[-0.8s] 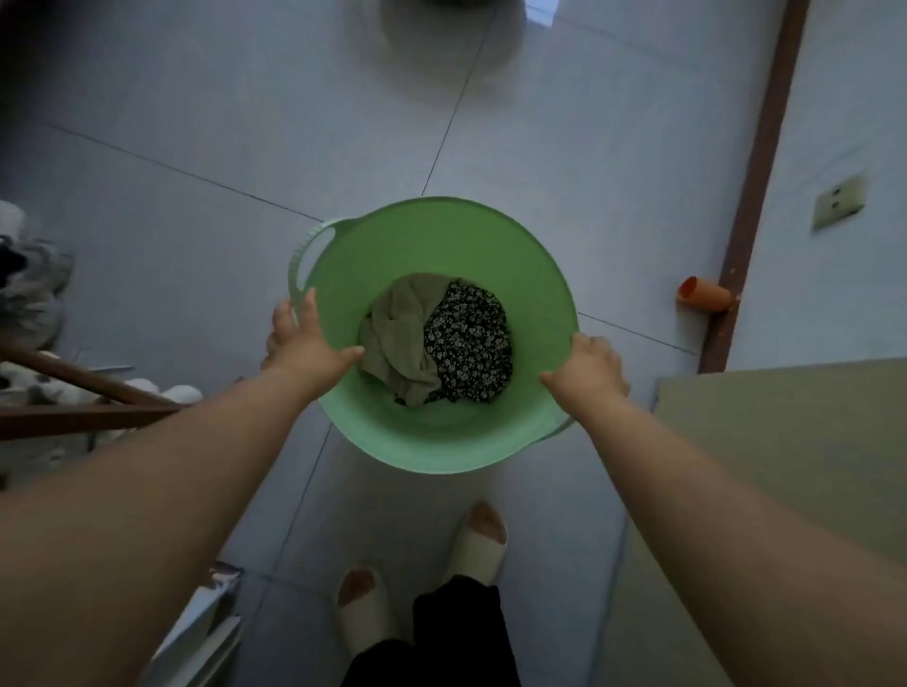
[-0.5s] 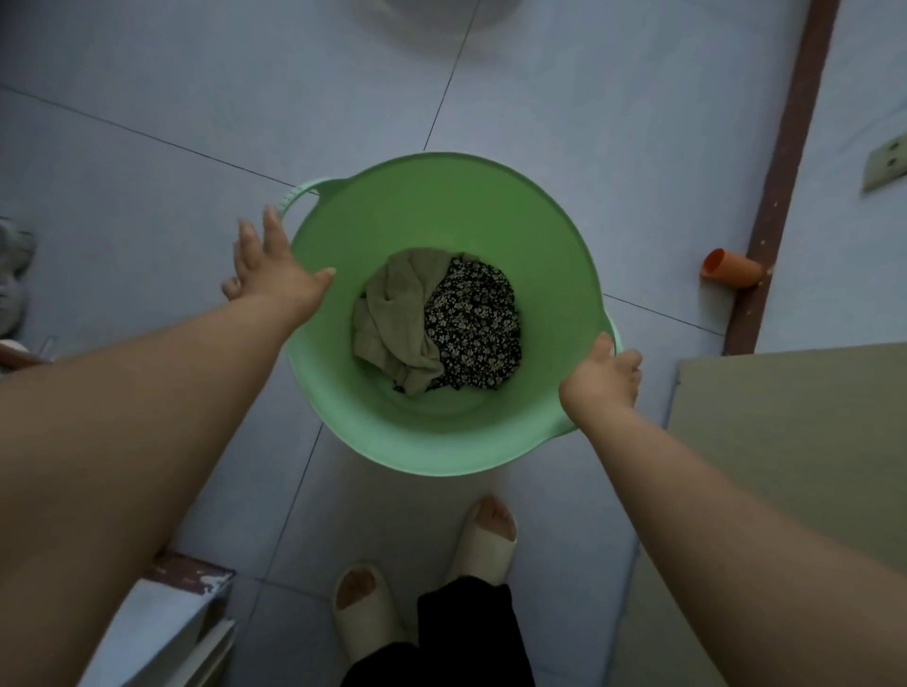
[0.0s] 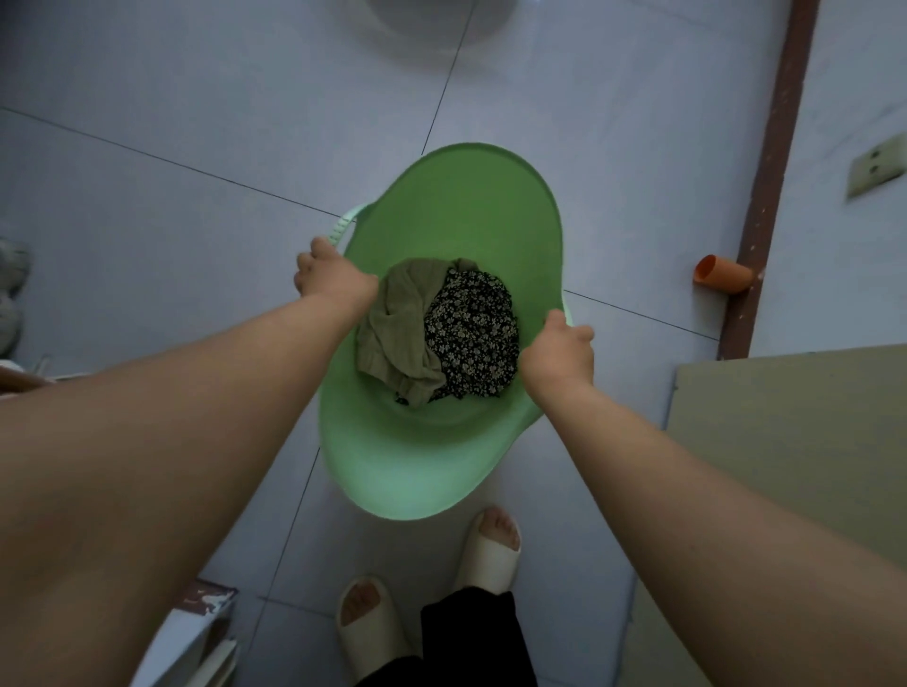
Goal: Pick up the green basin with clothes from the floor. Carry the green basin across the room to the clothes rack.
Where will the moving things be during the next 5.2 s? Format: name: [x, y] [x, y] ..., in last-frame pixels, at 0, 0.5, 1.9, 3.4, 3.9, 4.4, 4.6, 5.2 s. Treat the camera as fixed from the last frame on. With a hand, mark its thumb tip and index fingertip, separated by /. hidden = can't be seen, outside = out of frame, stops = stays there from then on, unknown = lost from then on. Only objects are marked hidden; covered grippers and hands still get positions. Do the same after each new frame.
green plastic basin with clothes: [442, 331] [433, 312] hidden hidden hidden hidden hidden hidden
left hand: [367, 279]/[318, 245] [241, 194]/[189, 174] unknown
right hand: [545, 350]/[553, 328] [626, 229]/[626, 218] unknown

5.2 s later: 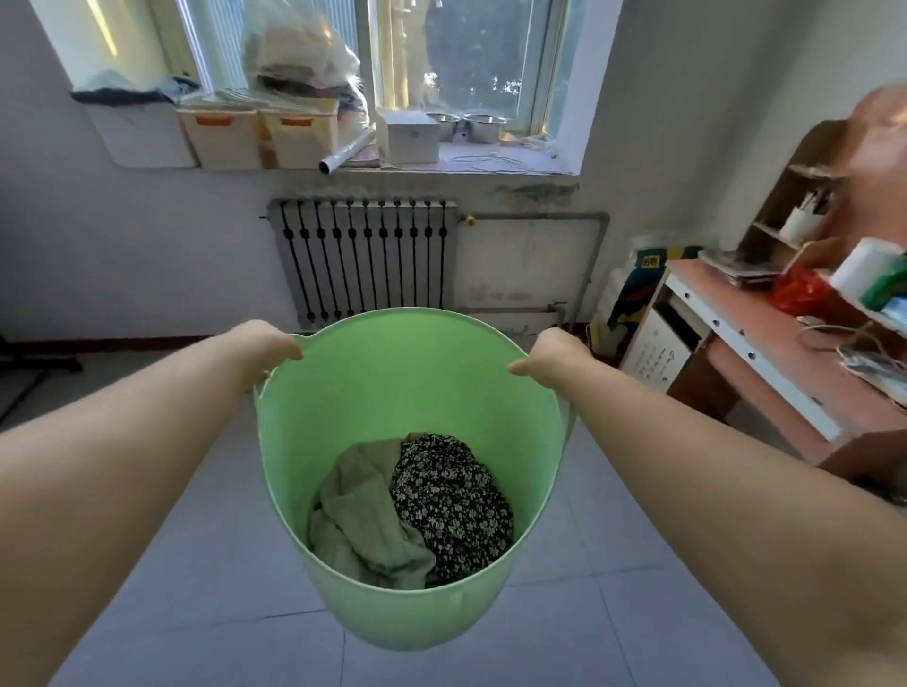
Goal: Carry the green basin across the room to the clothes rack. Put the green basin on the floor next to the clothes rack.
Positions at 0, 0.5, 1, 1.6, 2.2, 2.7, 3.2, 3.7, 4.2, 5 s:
green plastic basin with clothes: [411, 467] [378, 336] [280, 271] [186, 229] [91, 227] [41, 234] [39, 279] [54, 321] [64, 334] [53, 327]
left hand: [300, 358]/[279, 364] [268, 300]/[254, 311] [171, 244]/[164, 257] [94, 216]/[71, 229] outside outside outside [11, 338]/outside [23, 366]/[2, 380] [5, 363]/[5, 369]
right hand: [509, 366]/[539, 371] [428, 259]/[446, 255] [326, 210]/[332, 205] [200, 179]/[208, 177] [105, 178]/[109, 175] [60, 191]/[67, 197] [55, 248]/[60, 253] [68, 294]/[72, 294] [83, 307]/[86, 305] [78, 329]/[83, 330]

